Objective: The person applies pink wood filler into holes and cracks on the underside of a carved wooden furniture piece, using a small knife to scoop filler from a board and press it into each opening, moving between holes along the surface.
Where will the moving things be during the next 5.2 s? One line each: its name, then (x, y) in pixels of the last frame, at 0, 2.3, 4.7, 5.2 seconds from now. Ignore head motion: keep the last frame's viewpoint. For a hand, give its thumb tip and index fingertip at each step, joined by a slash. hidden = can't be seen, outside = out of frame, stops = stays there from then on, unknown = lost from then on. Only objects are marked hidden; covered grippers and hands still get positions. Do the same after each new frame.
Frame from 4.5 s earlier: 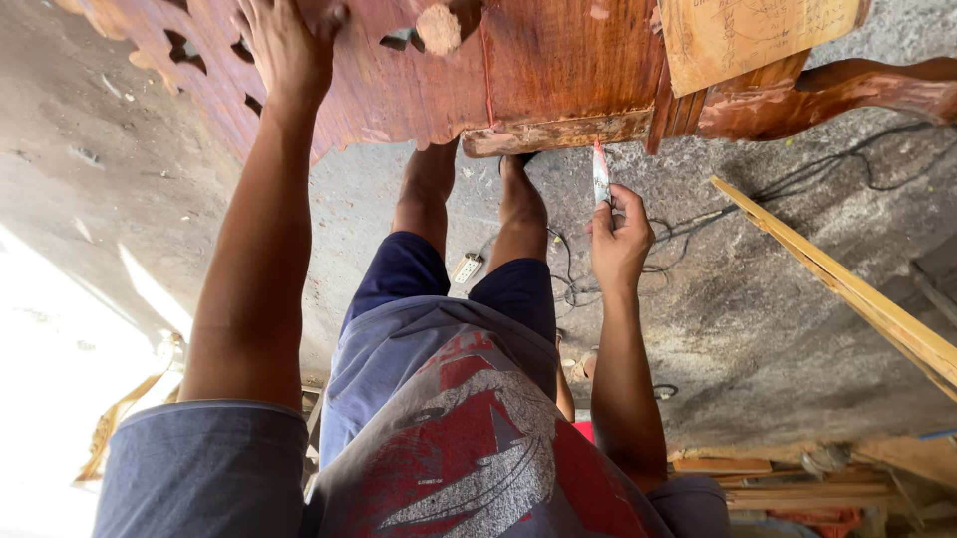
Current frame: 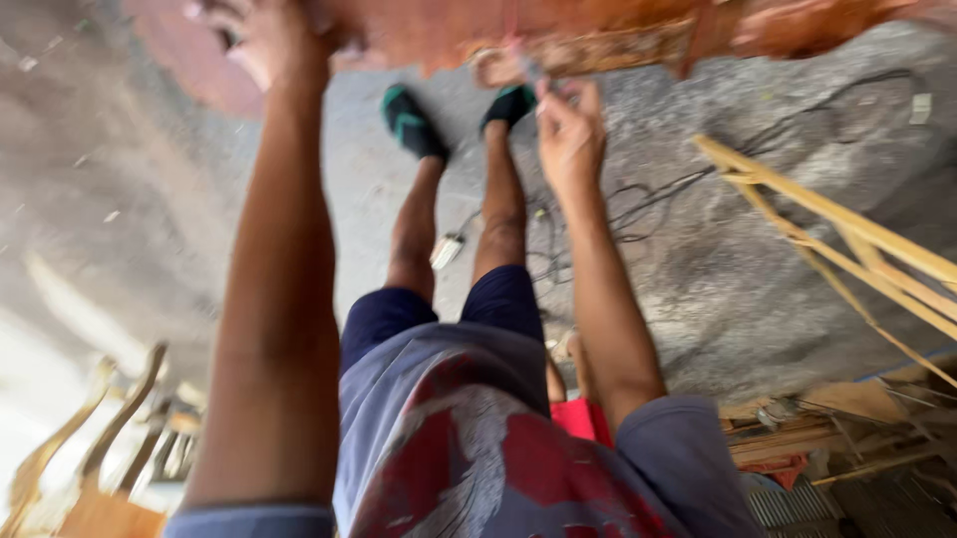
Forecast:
small putty knife: (532, 73) (548, 51) (540, 48) (549, 40)
right hand: (540, 108)/(540, 95) (571, 93)/(557, 54) (553, 77)/(541, 39) (571, 72)/(555, 40)

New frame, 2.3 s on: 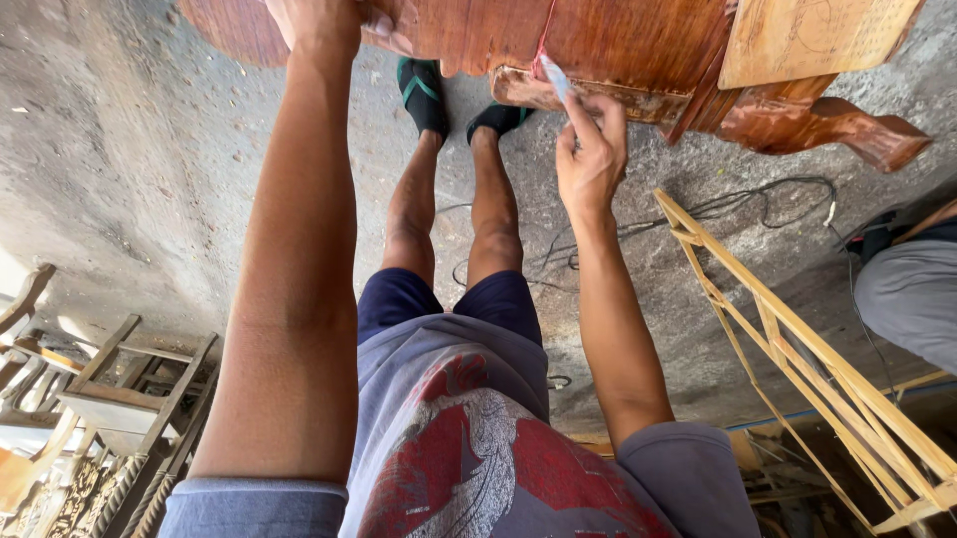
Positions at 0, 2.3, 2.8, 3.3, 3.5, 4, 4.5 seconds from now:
small putty knife: (561, 85) (554, 80) (565, 75) (529, 82) (480, 150) (598, 177) (610, 130)
right hand: (571, 129)/(569, 91) (558, 110)/(557, 72) (576, 111)/(571, 78) (531, 115)/(539, 83) (498, 175)/(498, 154) (594, 197)/(601, 174) (614, 152)/(622, 123)

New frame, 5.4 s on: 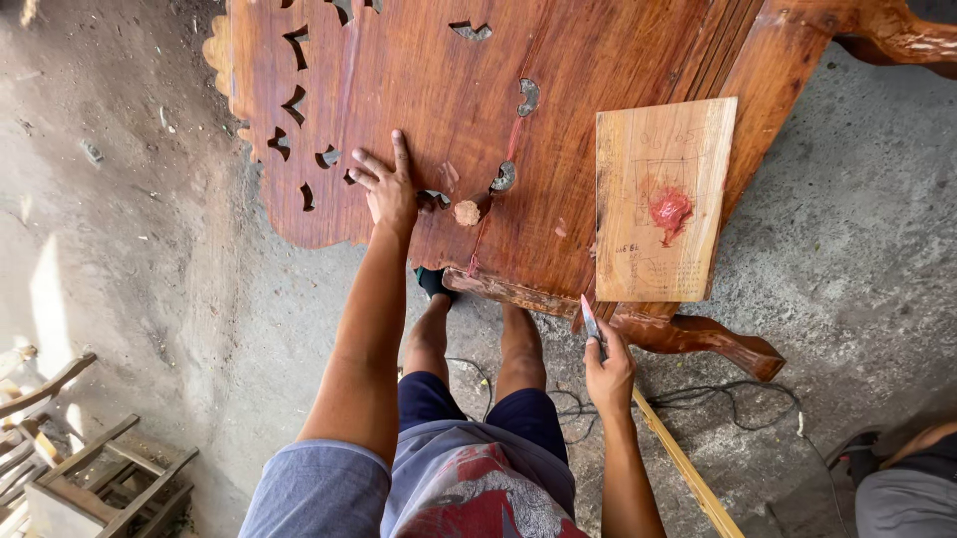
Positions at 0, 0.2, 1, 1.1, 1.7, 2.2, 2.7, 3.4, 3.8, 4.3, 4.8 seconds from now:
small putty knife: (591, 324) (603, 311) (607, 159) (611, 93) (609, 38) (608, 47) (610, 45) (610, 41) (614, 118) (646, 275) (650, 263)
left hand: (425, 212)/(391, 129) (425, 212)/(390, 128) (403, 132)/(391, 77) (387, 63)/outside (362, 21)/outside (371, 45)/outside (372, 45)/outside (354, 3)/outside (355, 29)/outside (353, 34)/outside (351, 22)/outside
right hand: (594, 339)/(598, 319) (602, 326)/(608, 309) (578, 171)/(624, 125) (575, 105)/(641, 44) (578, 53)/outside (583, 65)/(646, 4) (586, 60)/outside (585, 58)/outside (593, 115)/(645, 101) (639, 284)/(653, 271) (642, 278)/(657, 263)

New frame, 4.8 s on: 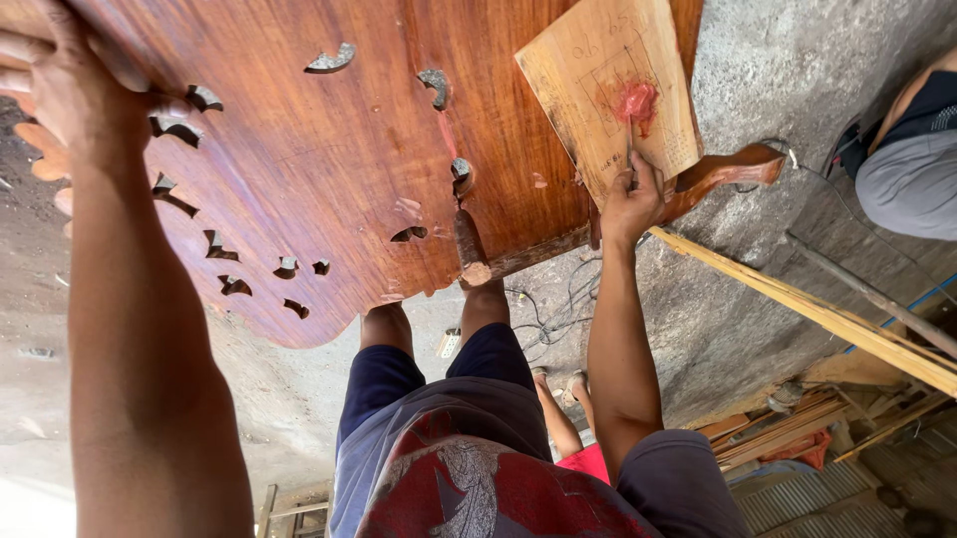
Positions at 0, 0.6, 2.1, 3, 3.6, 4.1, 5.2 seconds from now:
small putty knife: (631, 149) (448, 34) outside outside outside outside outside
left hand: (172, 100)/outside (192, 104)/outside (209, 101)/outside (213, 107)/outside (207, 104)/(109, 16) (211, 103)/(104, 23) (219, 107)/(109, 31)
right hand: (632, 168)/(638, 145) (467, 53)/(459, 26) outside outside outside outside outside

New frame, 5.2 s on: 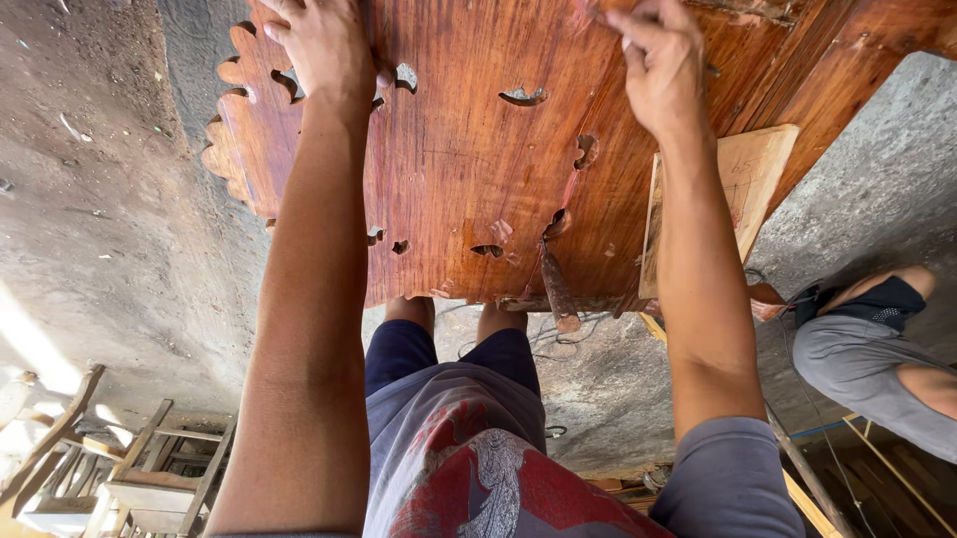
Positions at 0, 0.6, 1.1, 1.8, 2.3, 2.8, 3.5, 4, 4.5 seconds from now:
small putty knife: (601, 15) outside (694, 267) (649, 223) (583, 58) (597, 58) (587, 75) (574, 114) (598, 47)
left hand: (378, 78)/outside (351, 41)/outside (330, 53)/outside (341, 54)/(318, 20) (370, 69)/(322, 21) (383, 71)/(354, 40) (377, 59)/(359, 56) (382, 66)/(357, 66) (367, 71)/outside
right hand: (637, 35)/(618, 8) (634, 34)/(622, 8) (685, 271)/(698, 255) (648, 236)/(655, 215) (584, 88)/(588, 57) (618, 93)/(610, 67) (609, 113)/(599, 89) (588, 141)/(575, 112) (614, 95)/(606, 58)

